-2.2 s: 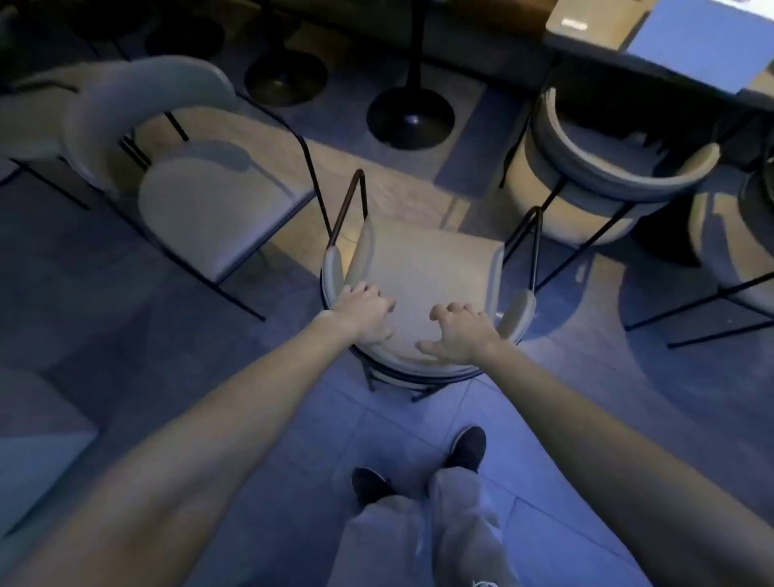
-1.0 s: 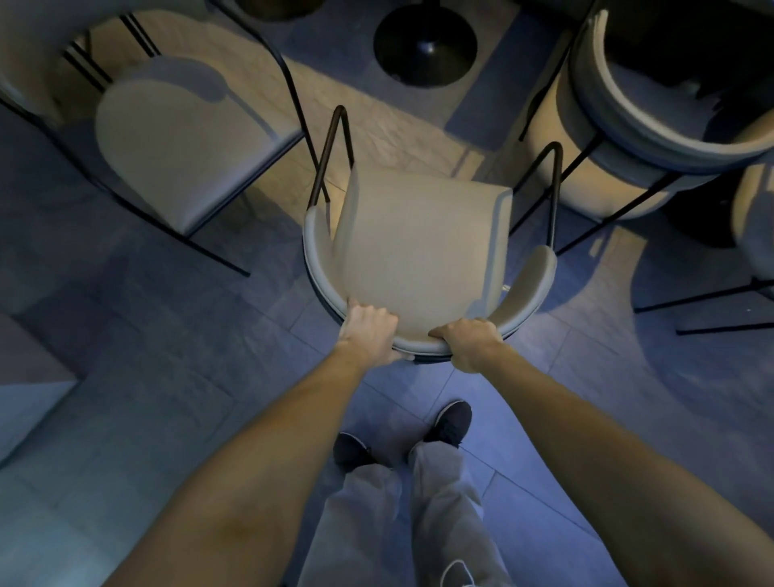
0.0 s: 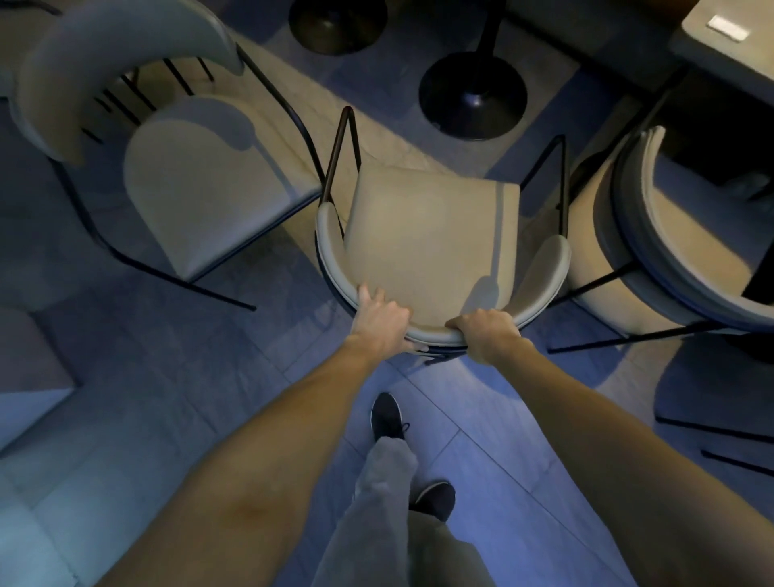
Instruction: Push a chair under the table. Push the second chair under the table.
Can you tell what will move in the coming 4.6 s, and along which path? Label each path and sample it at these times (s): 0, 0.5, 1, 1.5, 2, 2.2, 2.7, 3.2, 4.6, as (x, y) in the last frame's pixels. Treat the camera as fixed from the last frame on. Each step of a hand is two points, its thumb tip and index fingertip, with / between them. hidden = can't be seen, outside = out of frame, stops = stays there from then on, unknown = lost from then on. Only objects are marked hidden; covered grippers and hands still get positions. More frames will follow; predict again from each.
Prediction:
beige padded chair with black metal arms: (433, 252) (440, 205) (448, 175) (463, 126) (472, 96) (472, 88) (476, 77) (475, 79) (482, 101)
left hand: (427, 348)/(398, 322) (435, 286)/(406, 264) (444, 245)/(414, 228) (463, 174)/(436, 159) (473, 126)/(448, 113) (472, 113)/(448, 101) (468, 92)/(448, 79) (462, 88)/(449, 72) outside
right hand: (471, 335)/(449, 326) (473, 273)/(455, 265) (483, 232)/(463, 225) (501, 162)/(480, 160) (511, 114)/(492, 114) (509, 102)/(491, 100) (504, 86)/(489, 83) (506, 83)/(494, 83) (26, 62)/(32, 42)

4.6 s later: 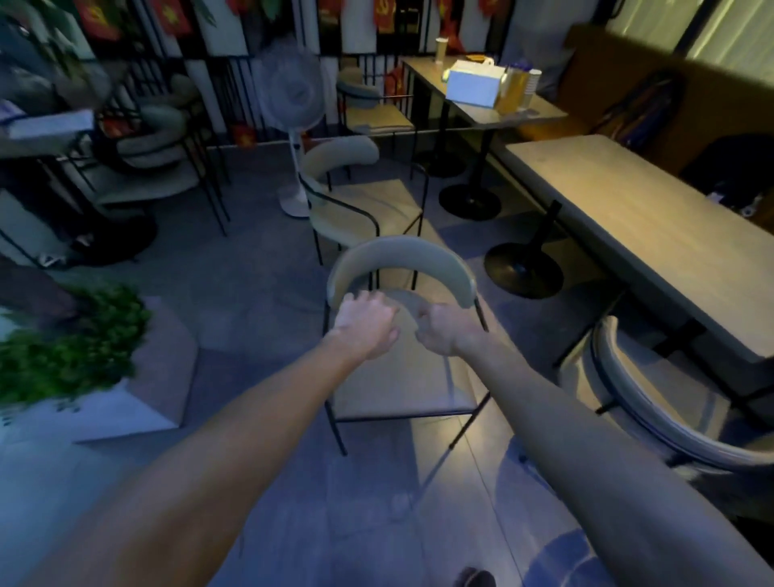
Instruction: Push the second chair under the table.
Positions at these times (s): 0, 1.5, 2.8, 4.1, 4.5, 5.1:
beige padded chair with black metal arms: (402, 357) (402, 357) (402, 357) (432, 335) (458, 311) (465, 305)
left hand: (398, 326)/(387, 309) (336, 205)/(346, 200) (398, 243)/(405, 253) (387, 238)/(405, 240) (398, 231)/(411, 229) (408, 221)/(420, 231)
right hand: (421, 329)/(422, 312) (362, 225)/(374, 232) (379, 243)/(382, 264) (375, 250)/(388, 257) (400, 240)/(408, 244) (405, 232)/(413, 236)

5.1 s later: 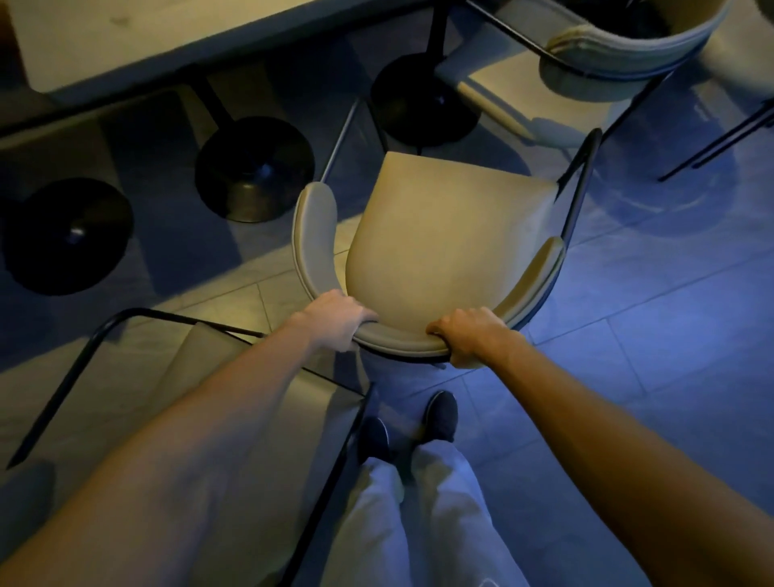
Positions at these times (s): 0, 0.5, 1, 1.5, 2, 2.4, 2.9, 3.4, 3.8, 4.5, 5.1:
beige padded chair with black metal arms: (445, 248) (430, 245) (418, 220) (410, 213) (402, 207) (412, 200) (416, 200) (416, 194) (414, 198) (401, 205) (381, 179)
left hand: (360, 349)/(374, 321) (368, 353)/(375, 318) (368, 330)/(378, 301) (402, 311)/(399, 293) (425, 289)/(411, 279) (456, 267)/(431, 260) (462, 267)/(432, 243) (383, 208)/(344, 209) (398, 228)/(375, 238) (389, 246)/(367, 249) (353, 197)/(339, 203)
right hand: (449, 353)/(433, 335) (458, 337)/(429, 324) (460, 295)/(435, 291) (491, 264)/(460, 262) (502, 239)/(471, 238) (521, 223)/(498, 222) (531, 218)/(513, 211) (542, 187)/(551, 160) (524, 198)/(553, 176) (521, 205)/(521, 202) (482, 162)/(486, 159)

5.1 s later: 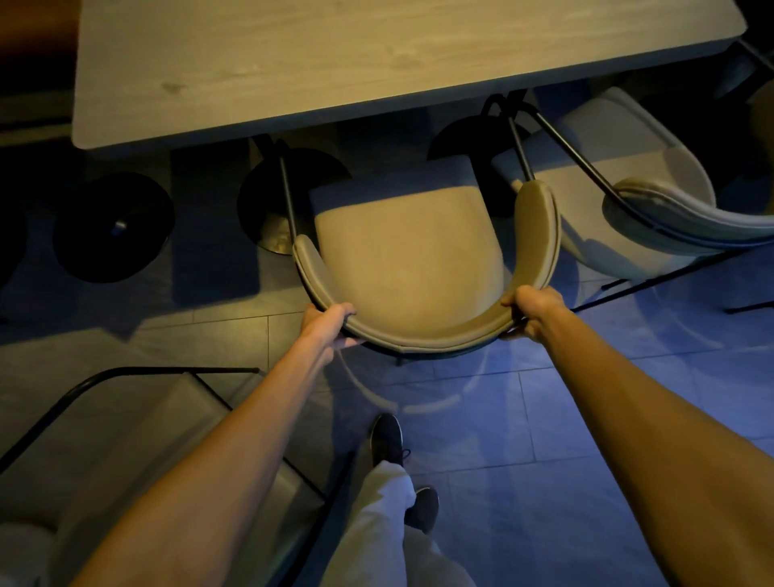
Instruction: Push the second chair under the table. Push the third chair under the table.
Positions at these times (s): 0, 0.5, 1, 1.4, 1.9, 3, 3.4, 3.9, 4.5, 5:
beige padded chair with black metal arms: (411, 254) (418, 240) (419, 237) (420, 238) (413, 274) stops
left hand: (356, 313)/(343, 308) (380, 295)/(359, 288) (375, 290)/(356, 287) (378, 286)/(349, 281) (359, 333)/(356, 333) outside outside outside outside outside
right hand: (506, 310)/(513, 300) (530, 286)/(536, 277) (525, 284)/(533, 274) (515, 278)/(528, 285) (484, 330)/(489, 341) outside outside outside outside outside

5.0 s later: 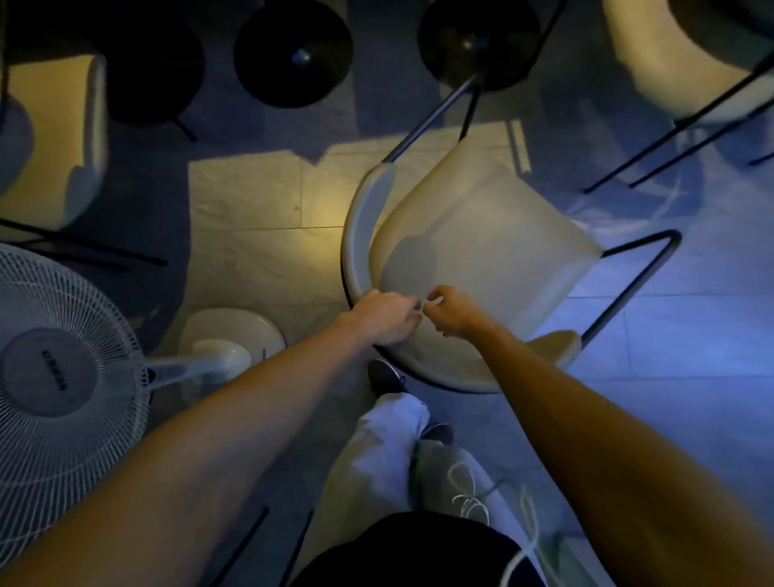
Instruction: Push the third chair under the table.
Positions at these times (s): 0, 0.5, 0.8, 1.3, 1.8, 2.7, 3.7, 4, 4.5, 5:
beige padded chair with black metal arms: (474, 260) (471, 259) (472, 255) (472, 240) (472, 190) (472, 98) (466, 49) (466, 44) stops
left hand: (419, 312)/(413, 311) (412, 381)/(412, 338) (392, 354)/(395, 331) (399, 333)/(402, 320) (435, 284)/(433, 262) (478, 136)/(471, 127) (458, 58)/(456, 51) (456, 61)/(459, 38) (567, 21)/outside outside
right hand: (420, 304)/(430, 299) (434, 362)/(435, 361) (429, 389)/(441, 361) (459, 361)/(451, 341) (494, 285)/(479, 270) (532, 130)/(516, 120) (516, 57)/(507, 52) (507, 60)/(504, 43) (586, 20)/outside outside

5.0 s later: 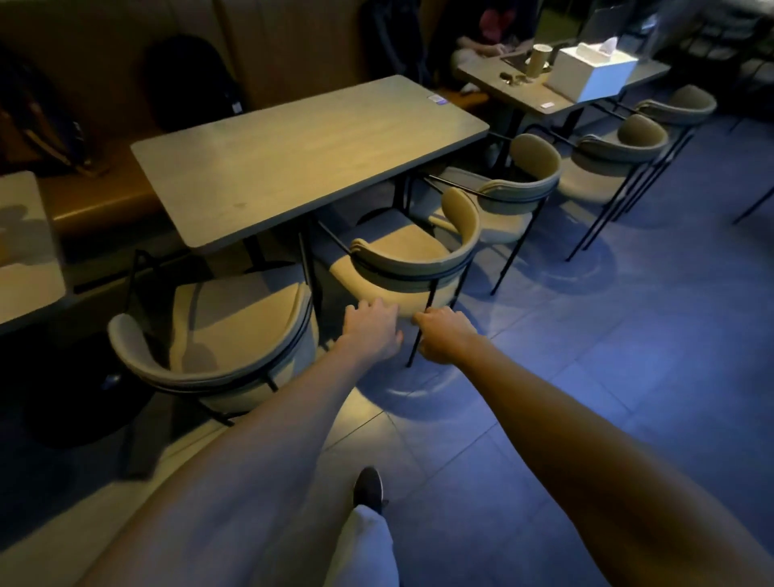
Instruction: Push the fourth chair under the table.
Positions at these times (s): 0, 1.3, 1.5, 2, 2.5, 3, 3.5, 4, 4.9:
beige padded chair with black metal arms: (486, 203) (486, 203) (486, 203) (463, 211) (456, 223) (451, 227) (455, 227) (467, 230) (488, 237)
left hand: (402, 330)/(391, 312) (547, 198)/(536, 191) (554, 183)/(545, 177) (550, 169)/(538, 166) (551, 188)/(539, 187) (549, 191)/(540, 189) (553, 194)/(543, 190) (565, 205)/(556, 198) (582, 219)/(576, 214)
right hand: (420, 342)/(416, 319) (581, 201)/(573, 195) (587, 181)/(578, 179) (570, 162)/(560, 162) (565, 171)/(552, 175) (560, 175)/(550, 179) (566, 180)/(552, 181) (577, 187)/(569, 191) (602, 208)/(592, 208)

